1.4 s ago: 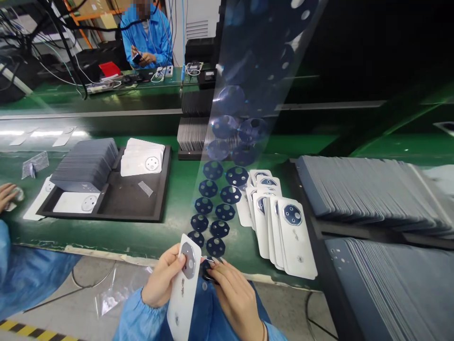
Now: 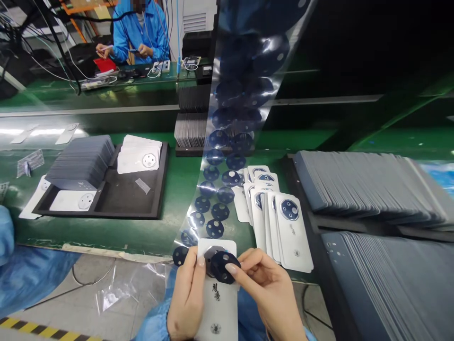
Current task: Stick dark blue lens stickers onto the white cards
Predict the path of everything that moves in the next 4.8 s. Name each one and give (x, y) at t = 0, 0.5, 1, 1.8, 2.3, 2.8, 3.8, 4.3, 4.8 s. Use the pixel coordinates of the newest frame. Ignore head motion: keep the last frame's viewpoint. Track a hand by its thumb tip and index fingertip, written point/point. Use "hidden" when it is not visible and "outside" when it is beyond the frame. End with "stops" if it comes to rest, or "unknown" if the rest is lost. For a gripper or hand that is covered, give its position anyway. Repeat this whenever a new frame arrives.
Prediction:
white printed card: (217, 292) (221, 299) (224, 303) (226, 299) (223, 305) (231, 305) (229, 313) (245, 252) (295, 230)
dark blue lens sticker: (224, 266) (225, 272) (225, 273) (220, 267) (221, 270) (225, 274) (230, 285) (238, 229) (294, 205)
left hand: (202, 256)/(208, 248) (205, 271)/(203, 254) (207, 269)/(208, 254) (216, 274)/(210, 252) (209, 259)/(215, 250) (222, 282)/(221, 256) (239, 306)/(228, 271) (214, 254)/(217, 241) (146, 171)/(141, 153)
right hand: (228, 265)/(242, 275) (227, 270)/(243, 284) (228, 271)/(243, 286) (223, 264)/(227, 263) (231, 259)/(229, 275) (217, 273)/(221, 268) (231, 284)/(218, 275) (238, 266)/(251, 235) (269, 245)/(294, 221)

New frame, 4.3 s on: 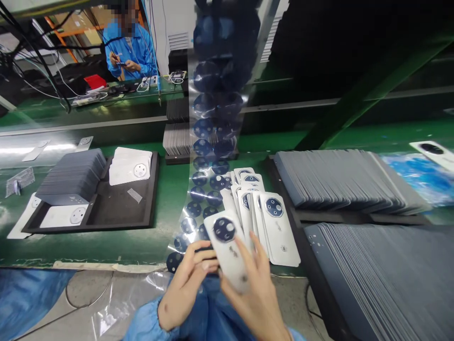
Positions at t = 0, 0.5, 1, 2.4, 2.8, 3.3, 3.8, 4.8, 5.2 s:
white printed card: (231, 251) (275, 224) (278, 226) stops
white printed card: (130, 170) (129, 171) (126, 172) (197, 296) (200, 298) (203, 295) (205, 292) (206, 286) (203, 281)
dark blue lens sticker: (224, 229) (271, 201) stops
dark blue lens sticker: (175, 262) (175, 262) (174, 265) (204, 268) (203, 271) (205, 269) (207, 269) (208, 266) (208, 271)
left hand: (203, 256)/(207, 243) (138, 182)/(133, 164) (129, 174)/(124, 172) (190, 268)/(190, 254) (190, 272)/(195, 254) (189, 273)/(191, 255) (191, 271)/(194, 253) (193, 269)/(193, 253) (198, 266)/(198, 271)
right hand: (229, 266)/(238, 235) (256, 243)/(275, 218) (174, 269)/(175, 245) (210, 266)/(217, 263) (211, 267)/(218, 269) (213, 264)/(220, 267) (215, 263)/(222, 265) (216, 264)/(221, 266) (213, 264)/(220, 258)

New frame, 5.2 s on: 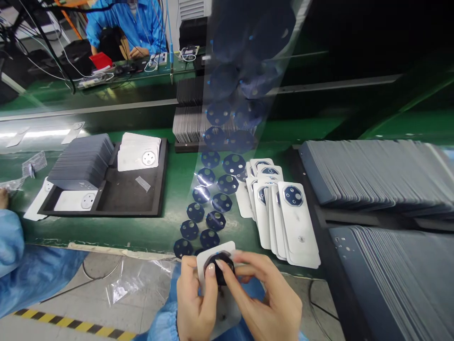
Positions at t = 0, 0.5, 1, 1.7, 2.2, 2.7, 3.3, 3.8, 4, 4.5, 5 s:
white printed card: (220, 287) (232, 291) (230, 298) (235, 294) (233, 295) (226, 305) (248, 239) (298, 220) (300, 225) stops
white printed card: (138, 156) (138, 156) (138, 156) (138, 156) (138, 156) (138, 156) (138, 156) (137, 159) (134, 157) (166, 216) (187, 262)
dark blue lens sticker: (220, 268) (230, 268) (224, 267) (230, 268) (229, 268) (224, 276) (244, 218) (296, 199) stops
dark blue lens sticker: hidden hidden hidden hidden hidden hidden hidden (202, 262) (202, 262) (201, 260) (211, 272)
left hand: (209, 262)/(208, 266) (221, 265)/(221, 263) (230, 270)/(213, 257) (216, 266)/(218, 254) (217, 269)/(219, 254) (216, 287)/(209, 255) (206, 237)/(199, 212) (149, 165)/(142, 147) (147, 163)/(141, 150) (164, 199)/(158, 201) (182, 239)/(183, 240)
right hand: (226, 262)/(235, 257) (220, 253)/(236, 239) (234, 258)/(224, 249) (224, 253)/(225, 261) (225, 254)/(228, 264) (222, 284)/(216, 267) (242, 252)/(251, 224) (277, 230)/(289, 207) (246, 247)/(254, 222) (201, 261)/(198, 240) (213, 278)/(203, 286)

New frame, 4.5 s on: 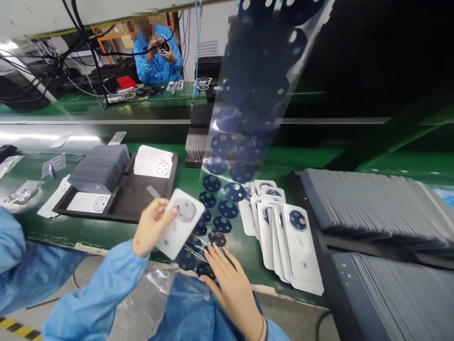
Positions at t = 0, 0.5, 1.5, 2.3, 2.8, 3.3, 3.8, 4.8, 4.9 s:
white printed card: (177, 224) (193, 270) (231, 299) (235, 306) (234, 306) (235, 300) (237, 299) (231, 299) (233, 300)
dark blue lens sticker: (205, 272) (214, 285) (232, 274) (235, 276) (237, 277) (235, 273) stops
left hand: (177, 207)/(170, 209) (190, 247)/(190, 249) (215, 275)/(219, 269) (218, 279)/(223, 269) (214, 274)/(217, 269) (217, 270)/(217, 268) (218, 274)/(213, 268) (221, 271)/(215, 264) (222, 273)/(219, 266)
right hand: (205, 273)/(203, 252) (216, 292)/(206, 299) (235, 268)/(245, 278) (238, 269)/(247, 281) (237, 272)/(247, 285) (238, 268)/(245, 280) (236, 268)/(262, 252) (232, 275)/(234, 265) (229, 273)/(236, 268)

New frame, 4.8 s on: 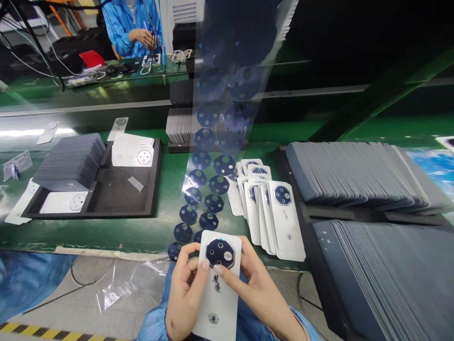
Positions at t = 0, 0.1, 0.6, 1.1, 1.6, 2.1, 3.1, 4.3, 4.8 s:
white printed card: (218, 284) (219, 284) (224, 287) (235, 238) (282, 217) (287, 221) stops
white printed card: (133, 154) (133, 154) (133, 154) (133, 154) (130, 157) (129, 152) (155, 278) (163, 268) (168, 271)
dark blue lens sticker: (220, 255) (222, 255) (223, 256) (229, 217) (279, 196) (283, 198) stops
dark blue lens sticker: (176, 252) (176, 252) (176, 252) (176, 252) (176, 252) (176, 252) (185, 250) (194, 255) (196, 253)
left hand: (208, 257)/(203, 250) (209, 259)/(207, 251) (211, 265)/(207, 256) (204, 235)/(204, 228) (148, 168)/(138, 148) (137, 157)/(128, 154) (148, 252)/(151, 252) (151, 244)/(151, 247) (156, 245)/(155, 248)
right hand: (219, 260)/(221, 249) (216, 258)/(223, 252) (227, 241)/(229, 253) (226, 253)/(241, 224) (268, 224)/(286, 202) (181, 261)/(181, 233) (186, 244)/(179, 239) (198, 256)/(200, 240) (204, 256)/(205, 251)

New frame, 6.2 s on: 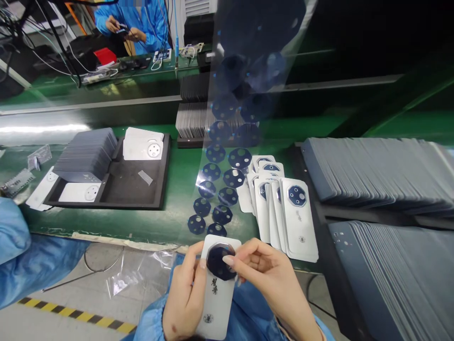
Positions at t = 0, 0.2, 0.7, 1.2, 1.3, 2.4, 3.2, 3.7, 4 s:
white printed card: (216, 286) (216, 286) (217, 284) (216, 284) (216, 284) (215, 284) (206, 276) (216, 280) (216, 281)
left hand: (203, 257)/(213, 244) (203, 258)/(213, 244) (205, 255)/(215, 243) (205, 256)/(215, 243) (205, 256)/(215, 242) (203, 255)/(214, 243) (191, 242)/(197, 232) (203, 251)/(212, 240) (203, 253)/(213, 241)
right hand: (225, 256)/(239, 265) (226, 256)/(240, 264) (227, 256)/(241, 264) (226, 256)/(241, 264) (226, 255)/(240, 265) (224, 254)/(237, 264) (231, 266)/(247, 277) (226, 251)/(240, 262) (225, 253)/(239, 263)

